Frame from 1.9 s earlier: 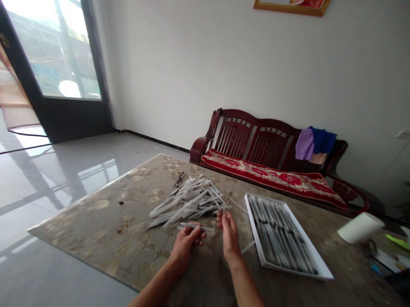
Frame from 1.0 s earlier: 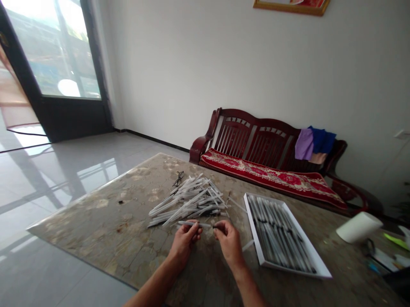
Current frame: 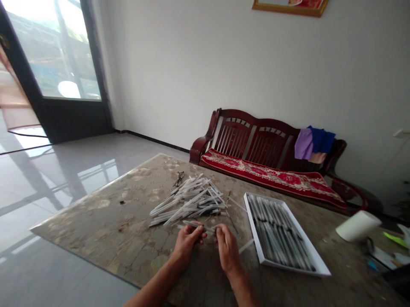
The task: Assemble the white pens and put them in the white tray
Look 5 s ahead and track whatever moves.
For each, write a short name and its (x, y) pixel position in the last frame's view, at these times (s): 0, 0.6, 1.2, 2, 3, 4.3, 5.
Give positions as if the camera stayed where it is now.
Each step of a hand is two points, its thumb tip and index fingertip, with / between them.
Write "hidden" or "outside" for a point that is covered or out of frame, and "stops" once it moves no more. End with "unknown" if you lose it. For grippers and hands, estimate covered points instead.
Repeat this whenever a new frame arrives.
white pen: (197, 227) (196, 230) (196, 231) (194, 224) (200, 223) (268, 207) hidden
white pen: (246, 246) (246, 246) (246, 246) (246, 246) (246, 246) (246, 246) (234, 245)
left hand: (204, 226)/(202, 226) (205, 228)/(203, 227) (207, 229)/(204, 229) (198, 223)/(196, 223) (202, 222)/(199, 224) (207, 236)/(208, 236) (209, 235)/(209, 242)
right hand: (217, 228)/(213, 235) (218, 228)/(214, 240) (216, 229)/(214, 245) (222, 208)/(223, 205) (217, 221)/(216, 222) (262, 199)/(266, 195) (241, 249)/(230, 247)

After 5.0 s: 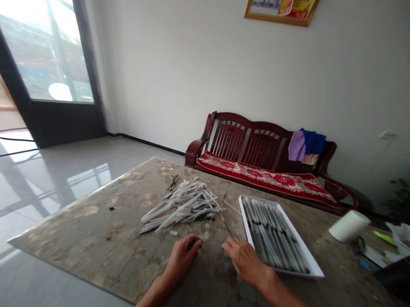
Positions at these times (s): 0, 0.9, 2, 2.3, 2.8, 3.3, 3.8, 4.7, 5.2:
white pen: (226, 251) (189, 229) (184, 227) (185, 227) (181, 224) (183, 225) (185, 225) (186, 229) (188, 230)
thin pen refill: (226, 224) (223, 218) (217, 226) (215, 228) hidden hidden hidden hidden hidden
left hand: (203, 240)/(203, 248) (194, 229)/(192, 228) (190, 228)/(187, 227) (190, 229)/(188, 227) (184, 228)/(183, 224) (189, 227)/(187, 224) (191, 227)/(188, 225) (195, 230)/(192, 228) (197, 230)/(195, 230)
right hand: (236, 254)/(224, 252) (230, 225)/(225, 219) (213, 226)/(212, 225) (208, 229)/(207, 228) (220, 222)/(217, 219) (214, 219)/(212, 218) (207, 225)/(207, 224) (208, 226)/(206, 234) (210, 229)/(207, 242)

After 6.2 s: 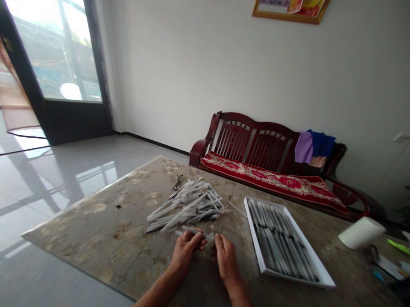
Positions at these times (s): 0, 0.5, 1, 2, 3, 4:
white pen: (197, 235) (207, 229) (191, 234) (187, 242) (185, 236) (197, 227)
left hand: (203, 233)/(201, 233) (202, 238)/(202, 234) (195, 233)/(197, 233) (195, 245)/(197, 246) (193, 237)/(193, 237) (197, 225)/(194, 225)
right hand: (216, 234)/(213, 248) (219, 232)/(219, 247) (217, 209)/(212, 212) (207, 222)/(200, 218) (199, 222)/(192, 218) (215, 229)/(215, 228)

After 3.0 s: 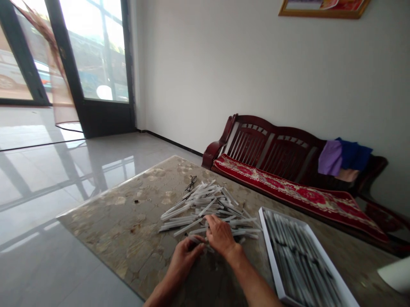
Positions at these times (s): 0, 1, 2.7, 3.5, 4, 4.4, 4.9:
white pen: (197, 241) (210, 234) (313, 241) hidden hidden hidden hidden
white pen: hidden hidden hidden hidden hidden (230, 247) (208, 243)
left hand: (206, 245)/(205, 244) (211, 233)/(208, 231) (217, 266)/(221, 265) (217, 270)/(223, 270) (217, 268)/(225, 266) (223, 258)/(226, 251) (213, 240)/(211, 240)
right hand: (211, 228)/(204, 222) (230, 240)/(229, 238) (305, 229)/(303, 235) (245, 238)/(241, 237) (248, 238)/(243, 238) (245, 239)/(242, 239) (231, 231)/(227, 234)

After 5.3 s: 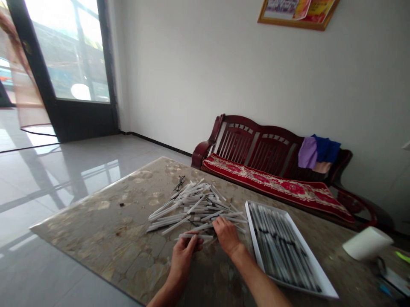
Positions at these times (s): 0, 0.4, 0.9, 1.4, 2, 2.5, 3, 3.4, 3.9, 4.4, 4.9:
thin pen refill: hidden (220, 221) (231, 229) (228, 233) hidden hidden hidden hidden hidden hidden hidden
right hand: (218, 223)/(215, 227) (224, 221)/(220, 221) (241, 229)/(241, 227) (240, 233)/(240, 230) (225, 239)/(220, 236) (229, 237)/(224, 235) (223, 235)/(220, 234) (215, 239)/(214, 238) (216, 239)/(214, 240) (218, 241)/(215, 249) (222, 241)/(218, 256)

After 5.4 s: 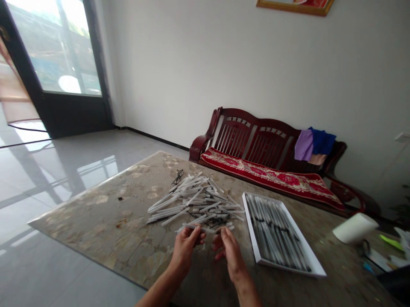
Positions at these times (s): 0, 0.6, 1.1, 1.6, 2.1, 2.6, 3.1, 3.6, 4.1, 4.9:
white pen: (199, 229) (199, 231) (194, 228) (193, 230) (197, 230) (199, 231) (200, 234) (259, 217) (287, 216) hidden
left hand: (203, 228)/(201, 229) (205, 229)/(203, 229) (204, 234)/(203, 236) (197, 228)/(194, 227) (200, 229)/(196, 228) (201, 231)/(198, 231) (203, 233)/(199, 233) (199, 243)/(203, 240) (192, 236)/(194, 240) (192, 236)/(195, 241)
right hand: (223, 228)/(215, 236) (220, 230)/(218, 248) (224, 229)/(221, 236) (231, 229)/(228, 229) (221, 234)/(214, 231) (219, 236)/(213, 233) (216, 234)/(215, 232) (265, 210)/(261, 211) (284, 212)/(283, 213) (238, 217)/(237, 216)

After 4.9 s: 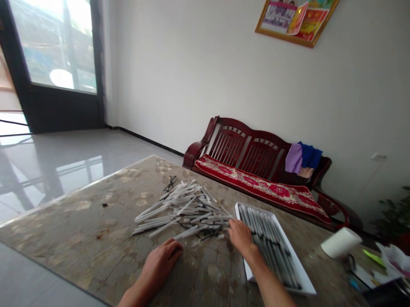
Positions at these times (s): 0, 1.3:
white pen: (231, 225) (192, 259)
right hand: (231, 229)/(229, 228) (190, 259)/(190, 256)

